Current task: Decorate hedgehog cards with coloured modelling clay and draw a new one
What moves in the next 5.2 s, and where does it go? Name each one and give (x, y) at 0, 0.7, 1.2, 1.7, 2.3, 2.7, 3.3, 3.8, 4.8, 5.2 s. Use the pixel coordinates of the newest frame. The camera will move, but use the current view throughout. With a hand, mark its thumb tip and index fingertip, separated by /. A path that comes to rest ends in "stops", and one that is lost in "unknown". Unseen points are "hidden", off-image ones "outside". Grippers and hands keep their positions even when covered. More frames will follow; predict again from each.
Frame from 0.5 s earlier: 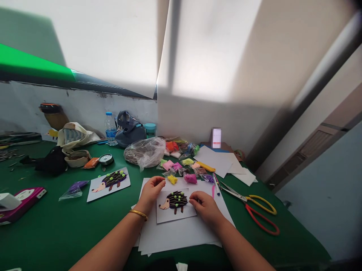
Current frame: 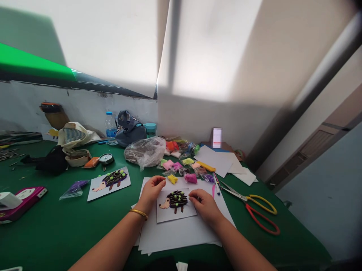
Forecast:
left hand: (167, 181)/(166, 180) (167, 181)/(166, 180) (168, 181)/(166, 180) (167, 181)/(166, 180) (168, 182)/(167, 181) (167, 182)/(166, 180) (167, 181)/(165, 182) (165, 179)/(165, 181) (162, 176)/(163, 177) (160, 169)/(163, 172)

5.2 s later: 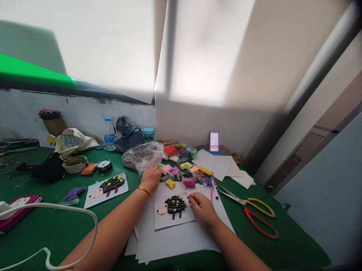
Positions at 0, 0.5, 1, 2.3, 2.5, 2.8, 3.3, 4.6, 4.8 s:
small bag of light green clay: (161, 166) (162, 170) (182, 189) (188, 192) (188, 195) (187, 199) (188, 203) (188, 196) (187, 204)
left hand: (158, 174)/(162, 177) (159, 171)/(159, 173) (184, 193)/(176, 195) (184, 193)/(178, 199) (182, 193)/(181, 194) (184, 195)/(189, 190) (186, 200)/(188, 203) (184, 183)/(182, 193) (187, 187)/(185, 195)
right hand: (191, 198)/(187, 199) (192, 197)/(188, 197) (178, 198)/(179, 180) (190, 192)/(194, 200) (190, 192)/(193, 200) (189, 192)/(191, 201) (190, 190)/(190, 199) (193, 187)/(188, 185) (190, 189)/(185, 185)

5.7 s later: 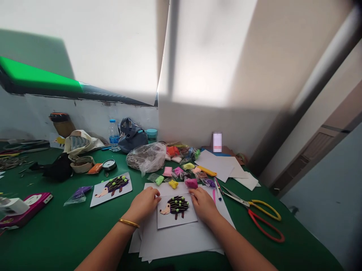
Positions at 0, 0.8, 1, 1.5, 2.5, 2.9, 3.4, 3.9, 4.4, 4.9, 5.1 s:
hedgehog card with clay decoration: (177, 209) (178, 211) (178, 211) (148, 206) (114, 208) (117, 202) stops
small white paper sheet: hidden hidden hidden (177, 205) (177, 205) (177, 205) (177, 205) (180, 207) (181, 203) (183, 200) (186, 181)
left hand: (159, 198)/(159, 198) (163, 202)/(164, 200) (162, 201)/(163, 202) (135, 193)/(134, 198) (103, 199)/(102, 203) (102, 197)/(102, 199) (100, 198)/(100, 196) (174, 221)/(177, 204) (170, 218)/(174, 220) (172, 205)/(173, 206) (175, 204)/(167, 182)
right hand: (193, 196)/(188, 193) (194, 195)/(192, 196) (193, 195)/(191, 196) (192, 195)/(189, 191) (192, 197)/(189, 192) (192, 197)/(188, 192) (192, 197)/(188, 193) (190, 203)/(187, 193) (203, 186)/(195, 190) (194, 198)/(191, 197) (198, 193)/(197, 192)

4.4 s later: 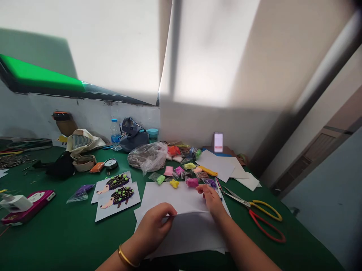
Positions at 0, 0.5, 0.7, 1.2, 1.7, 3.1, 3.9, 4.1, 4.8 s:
small white paper sheet: (182, 202) (184, 199) (187, 180) (181, 189) (183, 193) (185, 200) (184, 194) (183, 197) (183, 198)
left hand: (171, 217)/(176, 218) (173, 204)/(174, 205) (177, 203)/(169, 181) (173, 188)/(169, 178) (176, 195)/(173, 185) (179, 203)/(172, 200) (176, 194)/(170, 194) (176, 195)/(169, 179) (174, 191)/(175, 189)
right hand: (204, 185)/(196, 190) (195, 197)/(192, 196) (199, 192)/(198, 191) (208, 184)/(191, 188) (201, 184)/(197, 180) (197, 192)/(198, 196) (198, 190)/(198, 177) (193, 193)/(199, 177) (194, 193)/(194, 181)

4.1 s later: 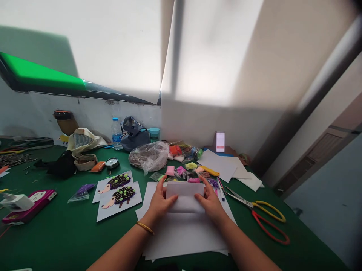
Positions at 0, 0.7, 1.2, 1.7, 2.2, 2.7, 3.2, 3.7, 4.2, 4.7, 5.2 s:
small white paper sheet: (186, 197) (185, 199) (185, 199) (185, 199) (185, 199) (185, 199) (185, 200) (189, 211) (188, 200) (186, 199) (187, 196)
left hand: (178, 195)/(171, 179) (176, 191)/(177, 189) (176, 190)/(177, 190) (176, 190)/(177, 192) (176, 190)/(177, 192) (176, 190)/(177, 192) (177, 191)/(176, 194) (182, 198)/(180, 201) (172, 186)/(176, 185) (184, 199)/(183, 191) (179, 193)/(175, 196)
right hand: (196, 193)/(201, 176) (196, 193)/(197, 181) (196, 193)/(196, 183) (196, 192)/(197, 183) (196, 193)/(197, 183) (196, 192)/(197, 184) (196, 194)/(197, 186) (196, 199)/(194, 196) (192, 192)/(194, 195) (193, 191)/(191, 194) (195, 190)/(193, 192)

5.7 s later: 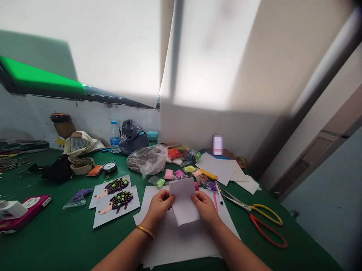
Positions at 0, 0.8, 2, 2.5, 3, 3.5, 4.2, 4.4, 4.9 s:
small white paper sheet: (184, 201) (183, 205) (183, 204) (183, 206) (185, 202) (186, 197) (185, 198) (183, 198) (184, 215)
left hand: (176, 196)/(173, 198) (175, 194)/(173, 192) (174, 194)/(173, 193) (170, 190)/(168, 191) (181, 200)/(180, 199) (182, 202)/(182, 205) (173, 193)/(174, 194) (171, 192)/(172, 193) (180, 208)/(183, 213)
right hand: (192, 195)/(190, 197) (190, 198)/(189, 199) (190, 196)/(189, 198) (189, 197)/(188, 199) (192, 195)/(191, 197) (195, 192)/(193, 193) (189, 201)/(188, 201) (197, 194)/(196, 185) (189, 207)/(187, 212)

